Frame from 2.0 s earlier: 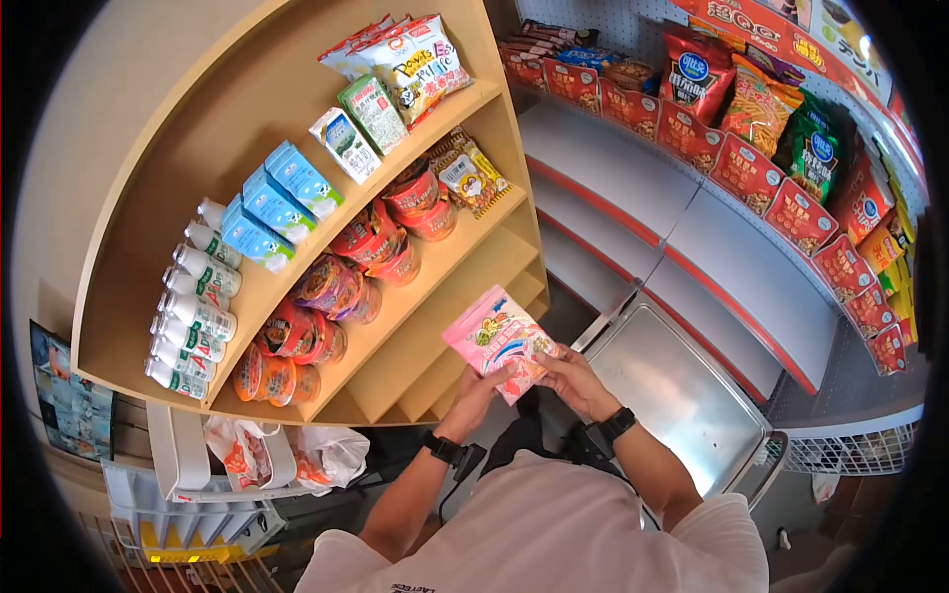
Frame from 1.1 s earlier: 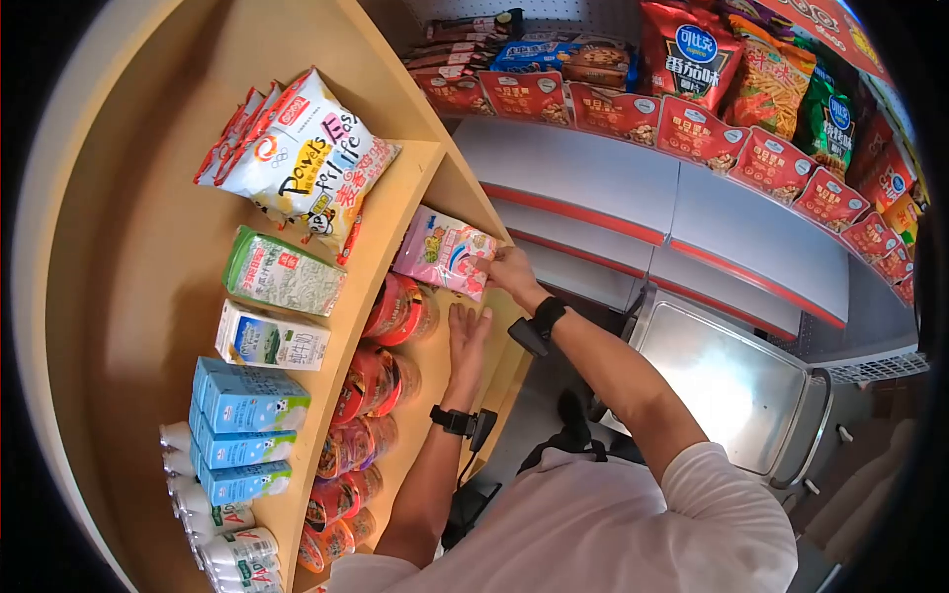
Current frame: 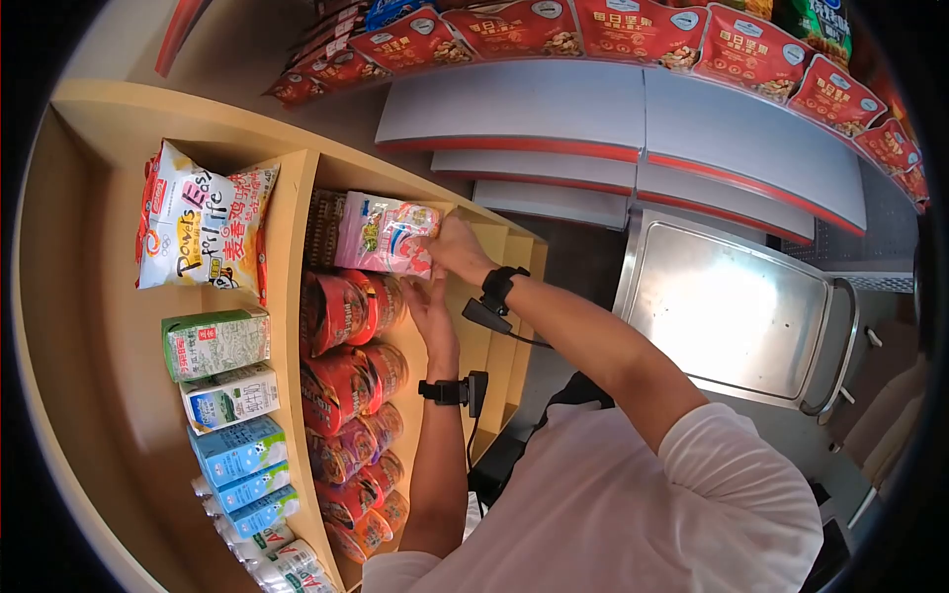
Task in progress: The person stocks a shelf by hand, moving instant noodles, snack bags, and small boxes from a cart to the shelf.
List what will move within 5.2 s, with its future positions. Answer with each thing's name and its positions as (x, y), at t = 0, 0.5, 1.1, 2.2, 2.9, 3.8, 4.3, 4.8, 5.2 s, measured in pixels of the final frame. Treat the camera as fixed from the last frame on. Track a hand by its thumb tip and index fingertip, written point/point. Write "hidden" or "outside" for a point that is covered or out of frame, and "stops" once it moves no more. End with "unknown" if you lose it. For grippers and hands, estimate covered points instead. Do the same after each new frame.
pink snack bags: (390, 236) (391, 233) (383, 233) (390, 236) (385, 237) (382, 233) (388, 231) (445, 249) (506, 206)
left hand: (439, 276)/(408, 273) (424, 265)/(400, 256) (415, 253)/(395, 243) (519, 428)/(520, 420) (503, 403)/(505, 395) (411, 248)/(388, 246) (401, 248)/(393, 248) (446, 273)/(441, 264) (403, 233)/(374, 216)
right hand: (419, 242)/(443, 231) (434, 245)/(449, 223) (422, 243)/(436, 221) (469, 254)/(467, 243) (443, 254)/(436, 236) (433, 239)/(426, 213) (434, 240)/(426, 214) (473, 256)/(458, 221) (529, 215)/(525, 198)

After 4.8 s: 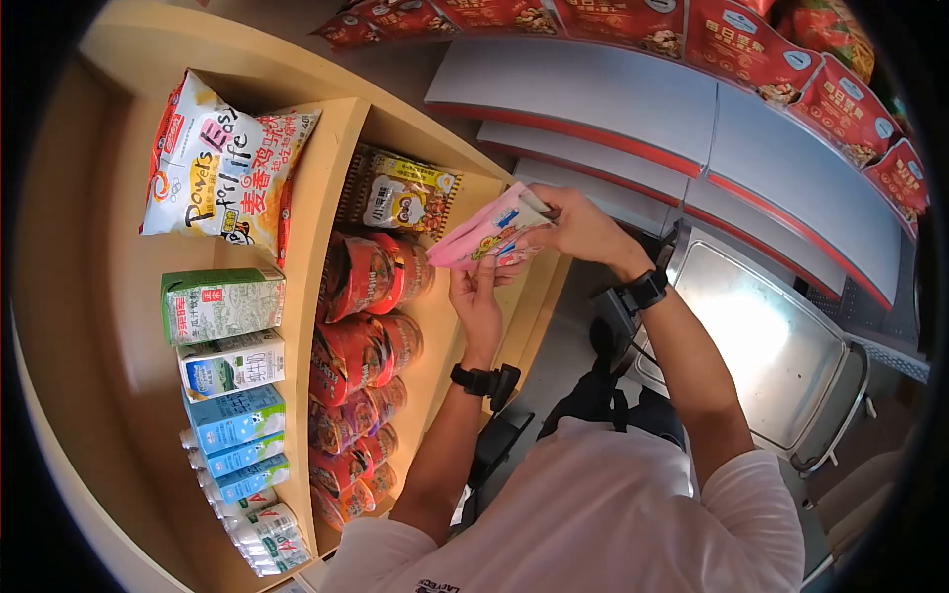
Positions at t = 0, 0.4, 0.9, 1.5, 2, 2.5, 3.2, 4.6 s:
pink snack bags: (491, 231) (567, 199) (624, 242) (624, 236) (637, 177) (438, 214) (397, 209) hidden
yellow and brown snack bags: (408, 194) (408, 194) (410, 194) (417, 193) (499, 230) (522, 382) (508, 365) (421, 198)
left hand: (487, 257)/(482, 246) (446, 205)/(416, 181) (384, 197)/(342, 156) (363, 176)/(358, 178) (432, 237)/(432, 228) (462, 393)/(463, 379) (449, 370)/(448, 362) (517, 396)/(510, 372)
right hand: (520, 245)/(510, 205) (588, 214)/(587, 194) (644, 252)/(644, 231) (644, 247)/(642, 226) (670, 197)/(676, 184) (481, 209)/(483, 192) (410, 190)/(388, 159) (436, 221)/(463, 194)

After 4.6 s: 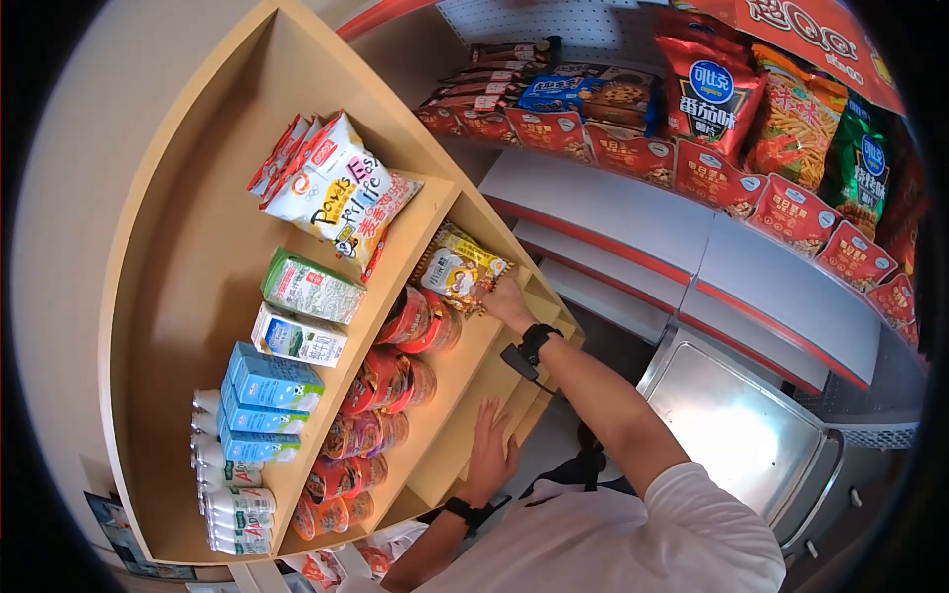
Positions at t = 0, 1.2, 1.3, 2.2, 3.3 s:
left hand: (512, 437)/(511, 414) (491, 529)/(481, 513) (493, 526)/(481, 511) (501, 524)/(493, 510) (555, 574)/(555, 571)
right hand: (473, 291)/(497, 275) (462, 314)/(472, 239) (461, 315)/(468, 240) (504, 326)/(514, 287) (748, 469)/(753, 456)

